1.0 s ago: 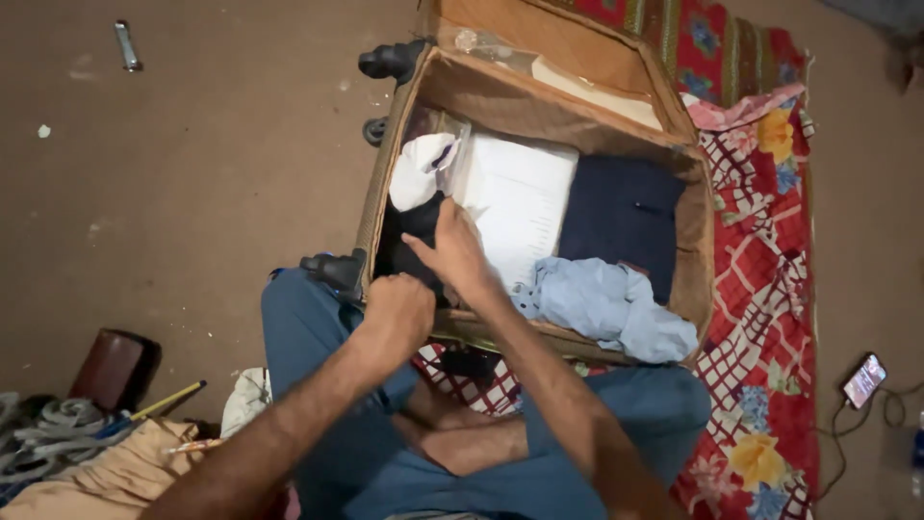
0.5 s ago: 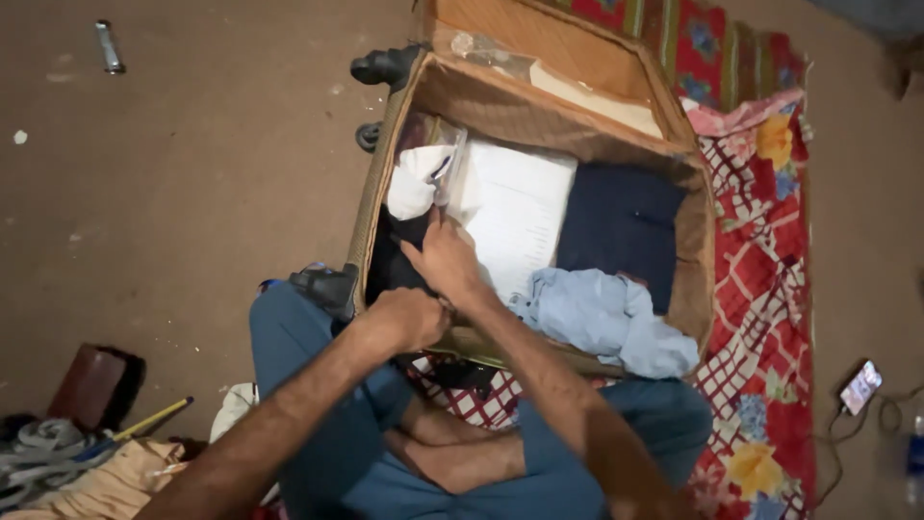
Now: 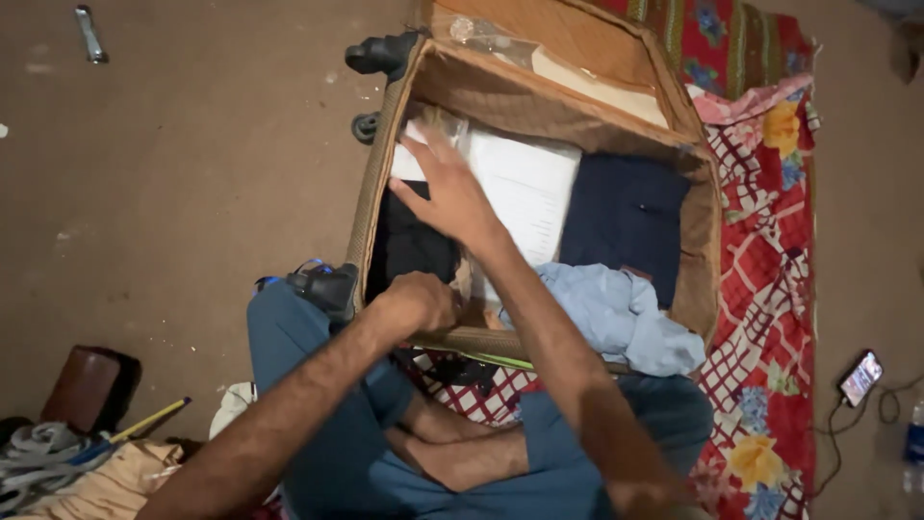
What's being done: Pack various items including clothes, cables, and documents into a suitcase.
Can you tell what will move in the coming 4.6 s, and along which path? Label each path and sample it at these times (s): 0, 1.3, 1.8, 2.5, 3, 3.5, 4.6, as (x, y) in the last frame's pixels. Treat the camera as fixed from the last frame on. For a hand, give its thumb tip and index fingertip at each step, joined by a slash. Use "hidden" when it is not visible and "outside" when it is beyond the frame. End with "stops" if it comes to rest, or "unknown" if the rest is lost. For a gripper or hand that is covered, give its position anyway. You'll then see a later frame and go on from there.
white cloth: (410, 157) (460, 173) hidden hidden hidden hidden hidden
black garment: (411, 243) (430, 222) (406, 226) (410, 223) (430, 224) stops
left hand: (450, 317)/(445, 312) (478, 310)/(446, 299) (426, 281)/(427, 277) (458, 303)/(430, 287) (274, 381)/(264, 370) outside outside
right hand: (393, 189)/(404, 146) (460, 185)/(467, 177) (415, 216)/(421, 193) (426, 222)/(436, 196) (278, 349)/(269, 338) outside outside

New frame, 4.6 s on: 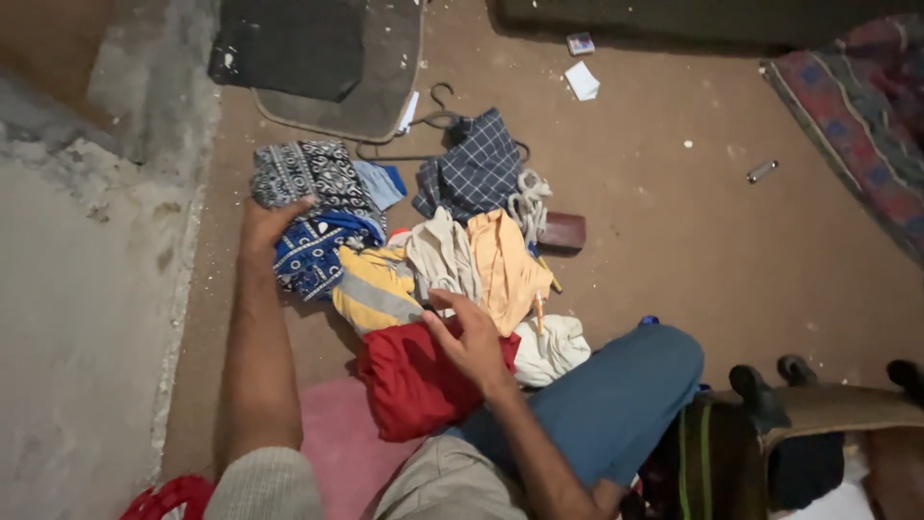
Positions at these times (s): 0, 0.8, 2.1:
blue and black patterned cloth: (315, 214) (604, 255) outside
left hand: (309, 204)/(276, 190) (552, 274)/(579, 170) outside
right hand: (428, 317)/(435, 293) (602, 345)/(674, 301) outside

